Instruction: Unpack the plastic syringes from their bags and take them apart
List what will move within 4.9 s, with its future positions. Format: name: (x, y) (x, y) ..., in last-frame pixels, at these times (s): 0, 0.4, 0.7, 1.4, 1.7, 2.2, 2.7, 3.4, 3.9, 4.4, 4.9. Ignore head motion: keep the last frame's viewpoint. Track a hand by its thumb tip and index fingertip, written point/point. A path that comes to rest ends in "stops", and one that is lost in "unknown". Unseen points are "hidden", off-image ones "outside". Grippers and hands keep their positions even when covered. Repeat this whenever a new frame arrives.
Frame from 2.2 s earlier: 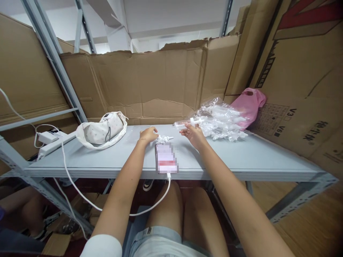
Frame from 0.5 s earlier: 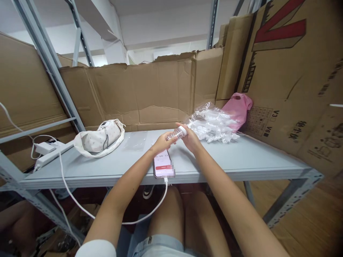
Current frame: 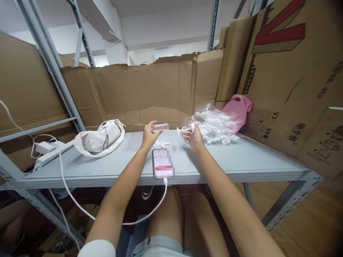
clear syringe barrel: (160, 127) (155, 129) (156, 130) (154, 131) stops
white syringe plunger: (185, 130) (180, 133) (177, 134) (174, 128) (170, 125) (168, 129) (165, 129) stops
clear plastic bag: hidden hidden hidden hidden hidden (192, 132) (191, 131) (186, 120) (168, 128) (158, 133) (157, 133)
clear syringe with white plunger: hidden hidden hidden hidden hidden hidden hidden (187, 124) (170, 130) (162, 136) (161, 136)
left hand: (162, 130)/(157, 123) (157, 133)/(156, 124) (159, 134)/(156, 121) (175, 128)/(176, 129) (170, 124)/(172, 125) (168, 127)/(168, 126) (168, 134)/(167, 130) (157, 127)/(156, 123) (151, 128)/(152, 124) (141, 123)/(145, 123) (136, 123)/(145, 120)
right hand: (194, 122)/(189, 123) (178, 131)/(178, 130) (176, 139)/(175, 143) (175, 136)/(174, 135) (185, 131)/(183, 131) (194, 131)/(192, 127) (191, 135)/(190, 131) (203, 126)/(204, 121) (191, 127)/(191, 120) (178, 138)/(177, 128) (177, 143)/(177, 140)

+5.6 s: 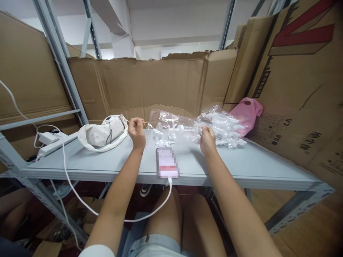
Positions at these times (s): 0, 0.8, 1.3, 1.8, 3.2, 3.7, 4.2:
clear plastic bag: (174, 125) (178, 131) (178, 131) (181, 135) (184, 117) stops
clear syringe with white plunger: (181, 128) (182, 132) (183, 132) (181, 134) (145, 115) (145, 128) (152, 133)
left hand: (140, 119)/(143, 122) (155, 127)/(156, 128) (150, 122)/(155, 124) (166, 138)/(168, 134) (134, 118)/(131, 119) (143, 124)/(141, 124) (154, 137)/(154, 136)

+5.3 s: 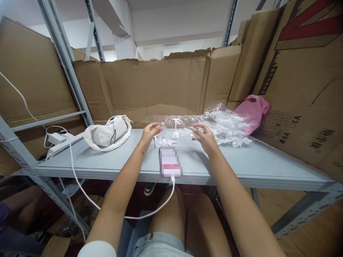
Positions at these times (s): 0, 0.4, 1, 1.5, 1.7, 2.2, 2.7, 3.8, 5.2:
clear plastic bag: (178, 126) (182, 123) (184, 125) (186, 125) (186, 121) (181, 117) (182, 113) (177, 108) (177, 108)
small white syringe tips: (193, 130) (190, 125) (191, 126) (191, 125) (189, 123) (172, 136) (171, 135) (167, 132) (164, 133)
left hand: (160, 126)/(159, 125) (159, 127)/(158, 129) (165, 133)/(164, 135) (167, 134)/(165, 135) (169, 139)/(168, 132) (169, 141)/(170, 132) (169, 141)/(170, 131) (167, 139)/(169, 127) (166, 137)/(167, 129)
right hand: (193, 129)/(195, 126) (202, 124)/(203, 126) (203, 123)/(202, 126) (200, 122)/(198, 127) (199, 114)/(197, 120) (190, 103)/(191, 107) (184, 105)/(186, 105) (172, 119)/(172, 115) (170, 123)/(168, 119)

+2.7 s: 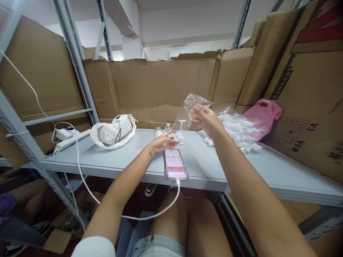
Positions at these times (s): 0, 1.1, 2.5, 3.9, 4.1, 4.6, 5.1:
clear plastic bag: (189, 114) (185, 109) (184, 109) (205, 108) (205, 111) (181, 133) (185, 141)
small white syringe tips: (176, 136) (173, 133) (170, 134) (170, 143) (170, 143) hidden hidden
left hand: (174, 142)/(176, 132) (172, 140)/(175, 128) (171, 138)/(172, 130) (171, 128)/(172, 126) (166, 126)/(166, 125) (171, 128)/(169, 133) (173, 133)/(169, 136)
right hand: (193, 106)/(194, 106) (179, 120)/(179, 117) (176, 124)/(175, 120) (192, 120)/(192, 117) (198, 120)/(196, 118) (187, 142)/(185, 139) (192, 132)/(191, 135)

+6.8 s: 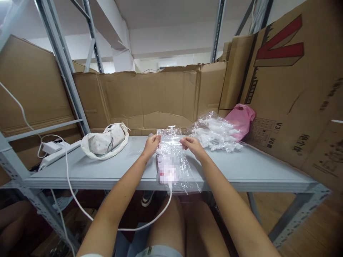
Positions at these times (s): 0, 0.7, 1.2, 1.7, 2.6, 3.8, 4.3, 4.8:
clear plastic bag: (176, 157) (172, 148) (171, 145) (172, 146) (175, 136) (170, 129) (172, 133) (172, 132)
left hand: (161, 134)/(159, 143) (163, 136)/(161, 142) (163, 136)/(161, 142) (163, 136)/(162, 142) (164, 137)/(163, 140) (167, 139)/(169, 141) (167, 144)/(159, 132) (168, 143)/(164, 142)
right hand: (180, 139)/(182, 144) (182, 138)/(183, 142) (180, 141)/(183, 141) (181, 140)/(183, 140) (183, 137)/(185, 140) (183, 137)/(181, 129) (178, 143)/(181, 133) (179, 145)/(181, 145)

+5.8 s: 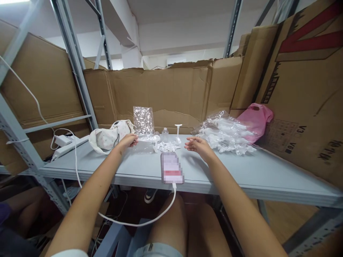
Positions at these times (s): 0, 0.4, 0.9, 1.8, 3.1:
clear plastic bag: (144, 124) (142, 138) (140, 144) stops
clear syringe with white plunger: (156, 139) (156, 139) (156, 137) (179, 134) (188, 137)
left hand: (139, 138)/(138, 139) (135, 148)/(133, 146) (157, 139)/(154, 137) (182, 135)/(180, 133) (188, 140)/(184, 145)
right hand: (190, 141)/(188, 140) (190, 141)/(187, 141) (187, 141)/(187, 142) (185, 141)/(190, 126) (195, 132)/(195, 136)

